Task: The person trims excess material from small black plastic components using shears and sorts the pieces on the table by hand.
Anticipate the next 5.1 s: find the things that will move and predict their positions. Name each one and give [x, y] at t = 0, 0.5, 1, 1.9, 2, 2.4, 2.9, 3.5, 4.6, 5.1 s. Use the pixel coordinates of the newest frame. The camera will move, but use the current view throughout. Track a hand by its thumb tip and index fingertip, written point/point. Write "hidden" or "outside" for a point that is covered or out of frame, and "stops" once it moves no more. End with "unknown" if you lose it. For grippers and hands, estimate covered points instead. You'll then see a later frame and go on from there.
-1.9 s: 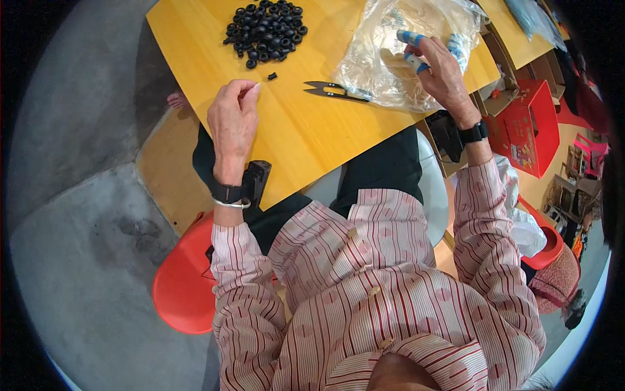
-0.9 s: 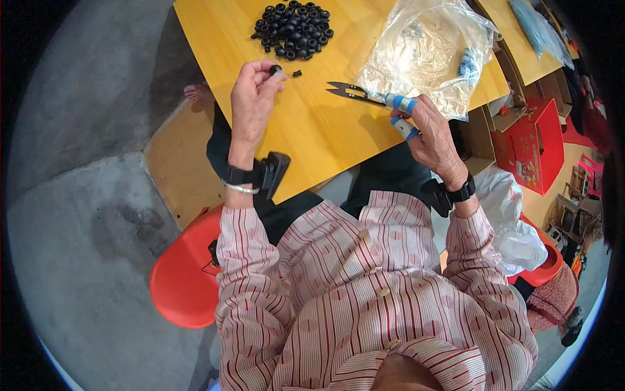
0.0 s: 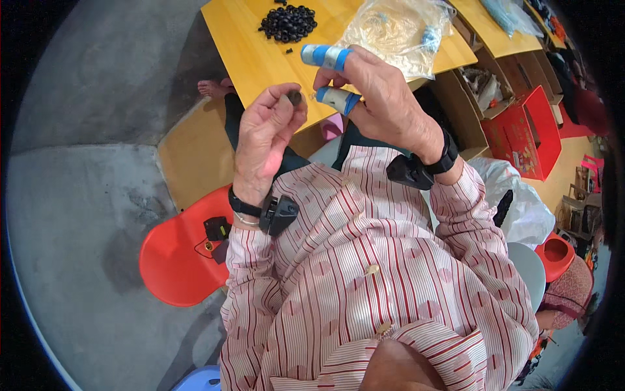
black plastic ring cap: [294, 97] [302, 110] [301, 113] [293, 111] [292, 112] [283, 121] [284, 124] [286, 127] [271, 97] hidden
left hand: [283, 101]/[293, 87] [291, 116]/[301, 99] [288, 117]/[305, 105] [283, 116]/[295, 104] [282, 118]/[293, 104] [281, 130]/[282, 111] [288, 128]/[292, 116] [287, 133]/[287, 123] [277, 99]/[274, 93] [283, 102]/[275, 93]
right hand: [332, 92]/[316, 60] [329, 111]/[310, 95] [324, 104]/[306, 88] [329, 116]/[299, 93] [323, 111]/[303, 89] [312, 117]/[294, 92] [309, 127]/[288, 113] [302, 46]/[292, 34] [296, 113]/[281, 90] [298, 119]/[293, 95]

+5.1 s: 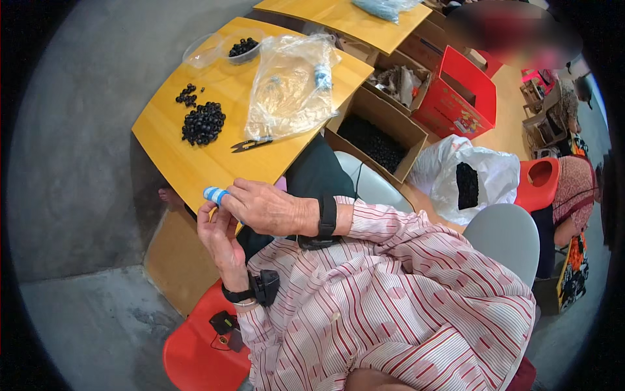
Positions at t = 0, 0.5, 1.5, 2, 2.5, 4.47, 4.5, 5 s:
black plastic ring cap: hidden hidden [214, 205] [216, 195] [228, 199] [256, 196] stops
small black plastic plug: hidden hidden [227, 210] [231, 201] [242, 204] [257, 193] stops
left hand: [222, 206]/[213, 201] [220, 211]/[213, 204] [214, 209]/[209, 203] [220, 196]/[215, 190] [230, 198]/[224, 192] [262, 201]/[255, 188] stops
right hand: [238, 217]/[223, 201] [237, 219]/[222, 207] [499, 77]/[508, 62] [273, 180]/[253, 161] [258, 204]/[231, 188] [266, 191]/[241, 172] [266, 191]/[241, 173] [273, 187]/[250, 177]

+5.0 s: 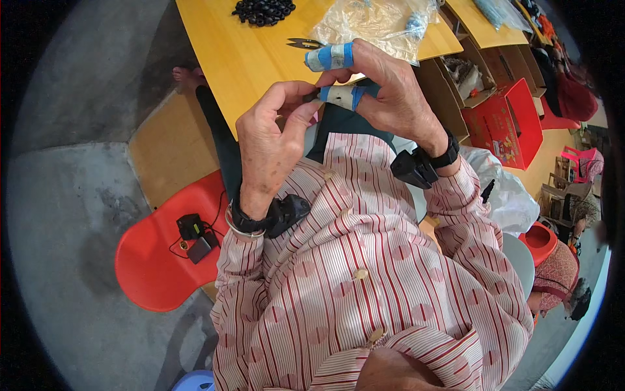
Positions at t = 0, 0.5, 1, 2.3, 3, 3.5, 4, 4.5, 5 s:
black plastic ring cap: [309, 98] [308, 104] hidden hidden [305, 104] [307, 105] [309, 107] [311, 109] [312, 116]
small black plastic plug: [316, 93] [306, 93] hidden hidden [304, 96] [299, 90] [307, 94] [315, 98] [315, 107]
left hand: [311, 103]/[309, 89] [301, 105]/[304, 92] [311, 107]/[314, 93] [309, 113]/[312, 99] [300, 105]/[305, 95] [295, 96]/[302, 92] [301, 103]/[308, 98] [288, 98]/[293, 81] [327, 156]/[318, 82]
right hand: [338, 95]/[323, 68] [331, 88]/[317, 58] [323, 98]/[307, 64] [329, 106]/[313, 84] [322, 102]/[313, 79] [317, 104]/[310, 77] [325, 115]/[312, 91] [307, 119]/[328, 99] [312, 129]/[322, 103]

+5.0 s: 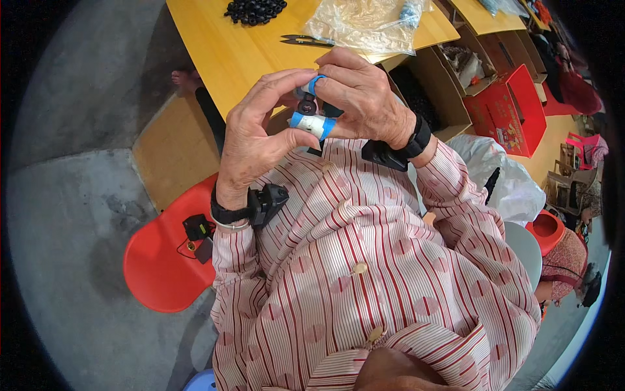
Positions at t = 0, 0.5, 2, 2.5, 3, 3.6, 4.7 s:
left hand: [324, 146]/[311, 73] [319, 141]/[310, 83] [226, 142]/[222, 123] [261, 160]/[261, 147] [244, 149]/[247, 140] [236, 140]/[241, 133] [233, 144]/[238, 135]
right hand: [308, 120]/[316, 94] [308, 124]/[310, 100] [447, 84]/[455, 77] [393, 106]/[399, 101] stops

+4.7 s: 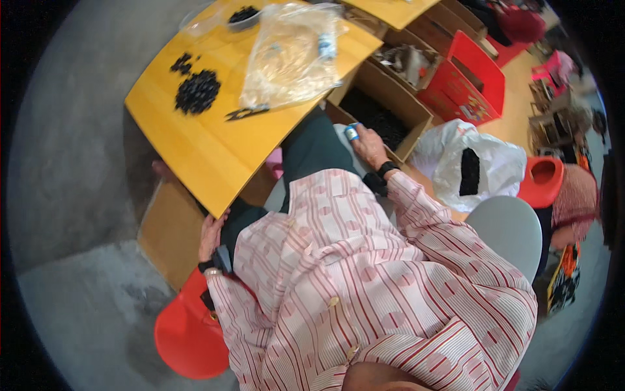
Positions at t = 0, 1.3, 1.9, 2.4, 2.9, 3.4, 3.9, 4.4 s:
black plastic ring cap: hidden [195, 111] [213, 129] [232, 149] [226, 151] [231, 155] [230, 152] [219, 151]
left hand: [223, 217]/[225, 208] [204, 115]/[196, 108] [210, 122]/[204, 121] [227, 151]/[230, 146] [217, 155]/[225, 151] [223, 158]/[230, 153] [222, 157]/[230, 151] [211, 161]/[221, 145]
right hand: [351, 135]/[356, 130] [360, 132]/[363, 129] [358, 132]/[362, 131] [321, 68]/[317, 59] [282, 61]/[281, 55] [292, 61]/[285, 55] [285, 63]/[285, 54] [254, 107]/[239, 84]

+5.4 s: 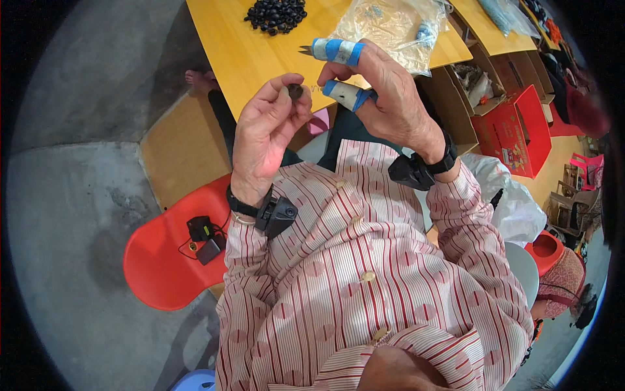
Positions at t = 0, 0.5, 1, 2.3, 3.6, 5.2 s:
black plastic ring cap: [295, 91] [293, 94] [307, 96] hidden [280, 79] [275, 54]
left hand: [281, 93]/[295, 78] [283, 98]/[296, 84] [304, 101]/[309, 85] [303, 111]/[306, 98] [285, 84]/[282, 75] [278, 54]/[273, 49]
right hand: [336, 89]/[320, 51] [342, 88]/[322, 52] [348, 91]/[336, 75] [342, 120]/[313, 102] [295, 40]/[282, 26] [292, 66]/[285, 41]

